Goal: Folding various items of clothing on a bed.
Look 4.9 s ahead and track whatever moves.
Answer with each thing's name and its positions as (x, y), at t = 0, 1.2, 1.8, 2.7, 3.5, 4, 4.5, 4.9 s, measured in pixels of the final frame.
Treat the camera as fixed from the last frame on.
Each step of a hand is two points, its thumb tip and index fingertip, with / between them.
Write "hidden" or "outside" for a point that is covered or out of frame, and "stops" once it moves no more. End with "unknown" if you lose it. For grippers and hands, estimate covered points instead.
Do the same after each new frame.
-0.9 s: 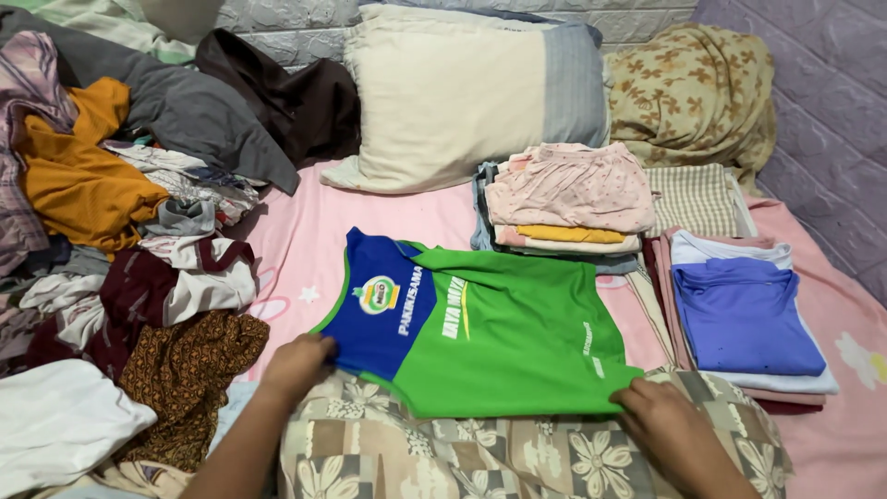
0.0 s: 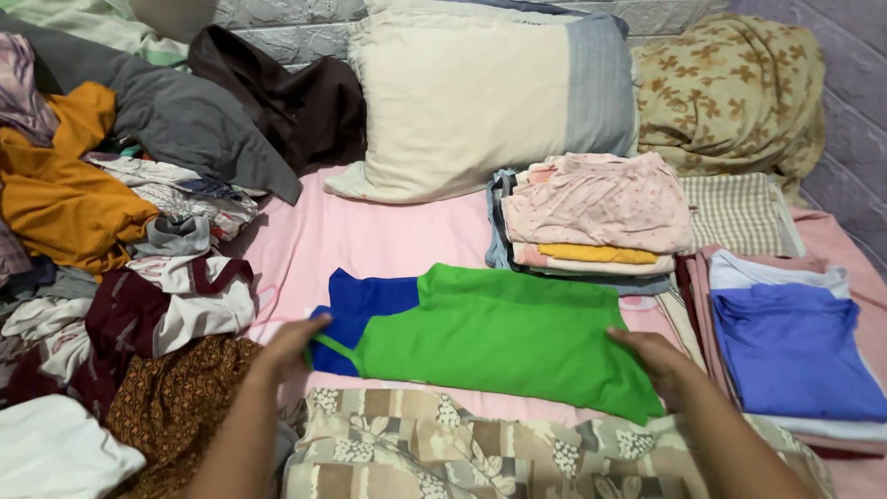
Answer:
green and blue sleeveless jersey: (482, 337) (476, 358) (476, 355) (490, 374) (483, 365) (477, 373) (464, 377) (467, 382)
left hand: (324, 316)/(331, 328) (297, 393)/(296, 394) (391, 414)/(398, 390) (413, 316)/(418, 310) (446, 354)/(436, 336) (345, 394)/(327, 372) (289, 383)/(283, 395) (294, 408)/(279, 400)
right hand: (613, 329)/(600, 341) (646, 435)/(636, 390) (623, 424)/(604, 404) (611, 339)/(614, 316) (597, 394)/(607, 369) (600, 400)/(613, 400) (601, 385)/(616, 378) (599, 437)/(625, 392)

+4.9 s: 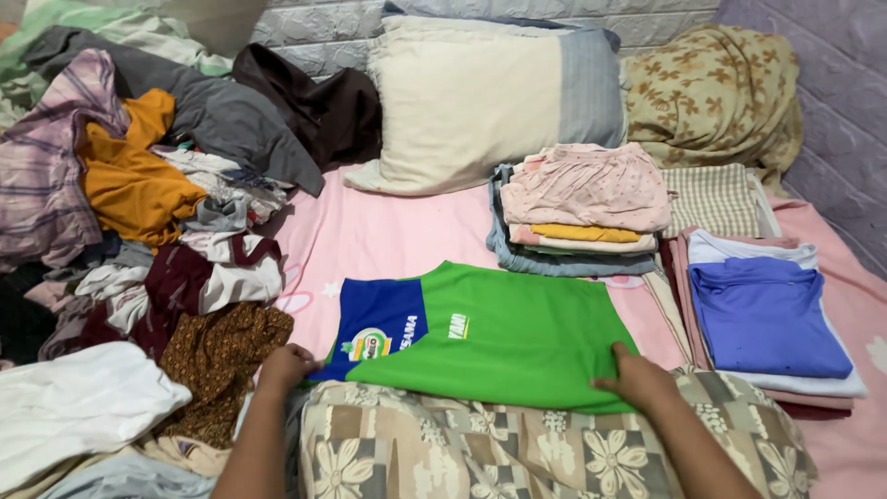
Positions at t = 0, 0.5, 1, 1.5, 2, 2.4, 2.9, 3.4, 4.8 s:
green and blue sleeveless jersey: (475, 340) (493, 340) (497, 334) (486, 347) (480, 350) (480, 349) (500, 339) (595, 341) (501, 332)
left hand: (324, 363)/(310, 358) (447, 288)/(446, 270) (453, 269)/(452, 265) (418, 329)/(412, 328) (366, 305)/(367, 296) (364, 291)/(372, 281) (404, 279)/(389, 261) (592, 320)/(603, 315) (498, 331)/(520, 342)
right hand: (593, 383)/(617, 348) (600, 308)/(615, 287) (599, 298)/(604, 291) (611, 342)/(616, 342) (598, 356)/(626, 357) (592, 351)/(597, 346) (622, 322)/(624, 320) (707, 307)/(699, 300) (541, 362)/(547, 343)

